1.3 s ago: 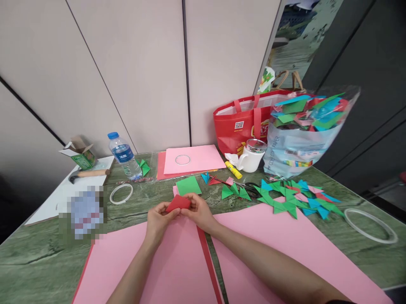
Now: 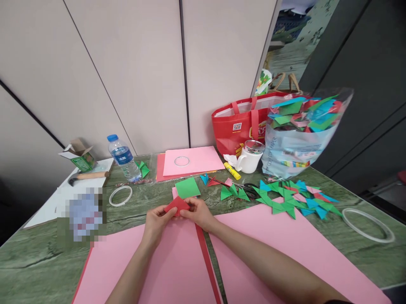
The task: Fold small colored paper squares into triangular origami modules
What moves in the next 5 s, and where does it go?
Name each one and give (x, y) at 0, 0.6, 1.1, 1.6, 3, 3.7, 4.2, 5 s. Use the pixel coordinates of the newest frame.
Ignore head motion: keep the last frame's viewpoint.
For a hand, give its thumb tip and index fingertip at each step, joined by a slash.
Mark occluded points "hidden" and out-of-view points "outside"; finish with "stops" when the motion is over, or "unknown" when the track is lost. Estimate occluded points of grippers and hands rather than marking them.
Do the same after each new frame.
small red origami paper: (178, 205) (178, 208) (181, 200) (178, 201) (181, 206) (187, 214) (179, 204) (179, 205)
left hand: (177, 209)/(177, 211) (174, 204)/(169, 197) (177, 207)/(174, 202) (176, 208)/(176, 204) (178, 208)/(180, 210) (189, 217)/(187, 221) (182, 211)/(183, 213) (178, 210)/(179, 208)
right hand: (179, 213)/(179, 206) (180, 211)/(182, 202) (184, 203)/(184, 196) (182, 210)/(182, 200) (183, 206)/(186, 196) (186, 200)/(185, 207) (183, 206)/(181, 205) (178, 213)/(177, 202)

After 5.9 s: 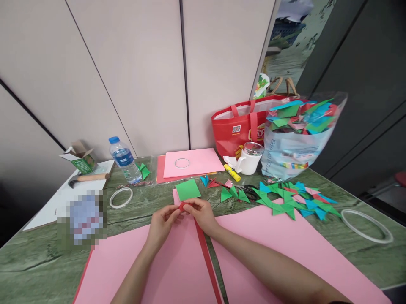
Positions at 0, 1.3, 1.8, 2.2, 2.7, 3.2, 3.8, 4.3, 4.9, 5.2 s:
small red origami paper: (183, 206) (183, 213) (184, 213) (181, 208) (178, 206) (197, 188) (238, 197) stops
green paper square: (188, 190) (188, 190) (188, 190) (188, 190) (188, 190) (188, 190) (183, 196) (185, 197) (175, 201) (177, 209)
left hand: (182, 211)/(183, 210) (186, 215)/(182, 219) (186, 215)/(183, 220) (179, 210)/(178, 216) (177, 208)/(176, 213) (172, 204)/(168, 194) (177, 207)/(175, 200) (178, 208)/(173, 197) (181, 212)/(175, 195) (176, 208)/(177, 205)
right hand: (184, 206)/(182, 205) (182, 211)/(184, 214) (183, 209)/(184, 213) (181, 213)/(184, 218) (184, 206)/(183, 209) (194, 196)/(191, 198) (192, 205)/(185, 196) (190, 203)/(188, 204) (185, 209)/(181, 210) (179, 218)/(183, 200)

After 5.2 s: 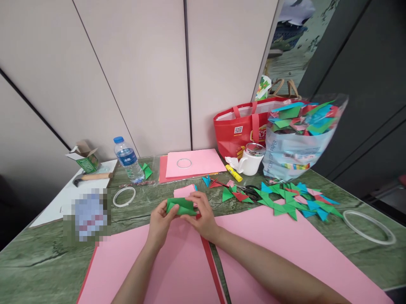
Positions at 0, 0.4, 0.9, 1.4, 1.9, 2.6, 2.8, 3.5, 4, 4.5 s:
left hand: (179, 206)/(180, 203) (181, 209)/(180, 203) (177, 206)/(176, 203) (177, 206)/(177, 205) (177, 206)/(177, 205) (177, 206)/(178, 206) (180, 207)/(179, 207) (187, 214)/(184, 214) (186, 213)/(188, 212) (184, 212)/(177, 188)
right hand: (183, 216)/(186, 199) (184, 211)/(185, 202) (185, 210)/(186, 206) (185, 210)/(188, 206) (185, 210)/(188, 202) (185, 210)/(188, 207) (186, 206)/(186, 208) stops

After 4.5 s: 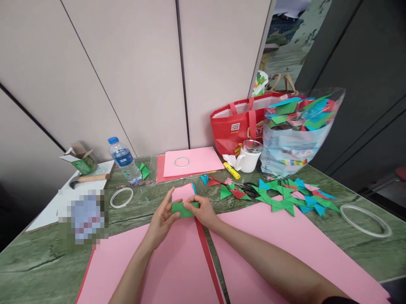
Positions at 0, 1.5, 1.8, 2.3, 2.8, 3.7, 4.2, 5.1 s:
green paper square: (184, 209) (181, 204) (180, 205) (174, 201) (182, 206) (179, 207) (172, 205) (181, 205)
left hand: (181, 212)/(174, 188) (180, 211)/(178, 203) (179, 211)/(177, 204) (172, 207)/(172, 198) (173, 203)/(159, 189) (176, 208)/(175, 196) (170, 207)/(170, 201) (179, 207)/(172, 192)
right hand: (185, 204)/(185, 207) (181, 213)/(182, 207) (182, 212)/(182, 208) (187, 206)/(182, 200) (183, 210)/(188, 207) (186, 204)/(183, 200) (187, 207)/(183, 204) (183, 208)/(188, 193)

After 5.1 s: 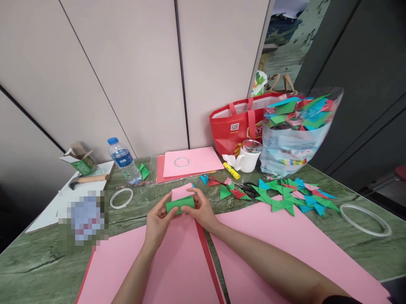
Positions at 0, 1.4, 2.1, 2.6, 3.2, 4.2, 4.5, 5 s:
green paper square: (180, 205) (182, 209) (182, 209) (183, 208) (182, 209) (182, 214) (180, 211) (180, 210)
left hand: (178, 207)/(172, 191) (177, 207)/(179, 203) (176, 208)/(179, 203) (177, 207)/(179, 206) (177, 207)/(178, 206) (179, 209)/(181, 210) (178, 209)/(180, 208) (175, 207)/(176, 207)
right hand: (183, 208)/(187, 193) (183, 207)/(181, 204) (183, 206)/(183, 206) (183, 207)/(186, 201) (183, 207)/(187, 205) (181, 213)/(182, 210) (179, 216)/(182, 207) (179, 216)/(183, 212)

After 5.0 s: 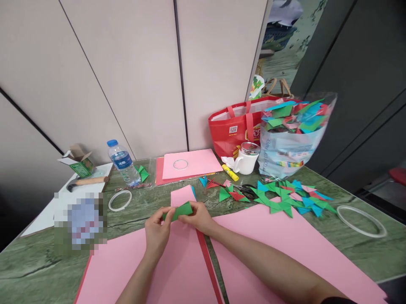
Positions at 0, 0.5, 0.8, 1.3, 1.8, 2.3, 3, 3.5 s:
left hand: (174, 210)/(175, 209) (170, 208)/(172, 209) (169, 207)/(169, 207) (176, 211)/(178, 212) (184, 217)/(178, 203) (184, 216)/(179, 216) (179, 211)/(179, 214) (176, 208)/(176, 217)
right hand: (178, 218)/(182, 214) (179, 219)/(183, 211) (179, 216)/(185, 209) (181, 213)/(182, 206) (184, 206)/(185, 206) (184, 206)/(184, 205) (186, 203)/(187, 202) (181, 214)/(186, 193)

